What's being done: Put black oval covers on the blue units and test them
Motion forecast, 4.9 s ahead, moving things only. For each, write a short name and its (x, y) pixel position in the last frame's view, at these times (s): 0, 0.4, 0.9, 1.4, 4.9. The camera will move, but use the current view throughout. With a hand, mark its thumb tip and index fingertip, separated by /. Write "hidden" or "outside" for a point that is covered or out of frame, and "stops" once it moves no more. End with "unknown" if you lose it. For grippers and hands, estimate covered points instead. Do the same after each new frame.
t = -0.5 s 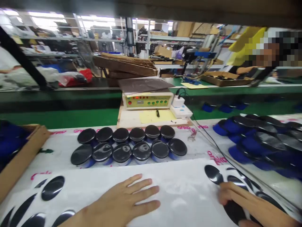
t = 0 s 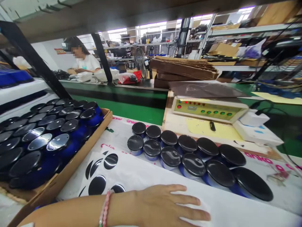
left hand: outside (136, 156)/(132, 135) (138, 154)/(134, 137) (138, 155)/(133, 138) (145, 136)/(152, 125)

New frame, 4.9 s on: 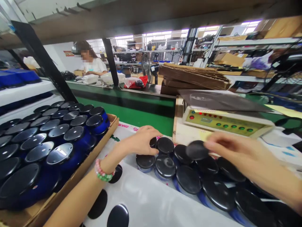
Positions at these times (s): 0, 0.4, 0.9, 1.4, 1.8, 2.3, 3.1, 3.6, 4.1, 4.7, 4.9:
black oval cover: (197, 150) (166, 143) (166, 144) stops
black oval cover: (118, 217) (118, 217) (118, 217) (118, 217) (118, 217) (118, 217) (128, 196) (149, 138) stops
left hand: (157, 150)/(164, 138) (162, 153)/(167, 140) (162, 153)/(166, 141) (162, 153)/(166, 142) (167, 144)/(163, 140) (153, 129)/(156, 128) (121, 165)/(118, 165) (148, 149)/(152, 133) stops
right hand: (204, 142)/(207, 149) (169, 136)/(173, 142) (169, 136)/(173, 142) (169, 137)/(174, 142) (169, 138)/(174, 143) (163, 145)/(161, 140) (130, 198)/(136, 197) (149, 129)/(154, 133) (149, 131)/(154, 135) stops

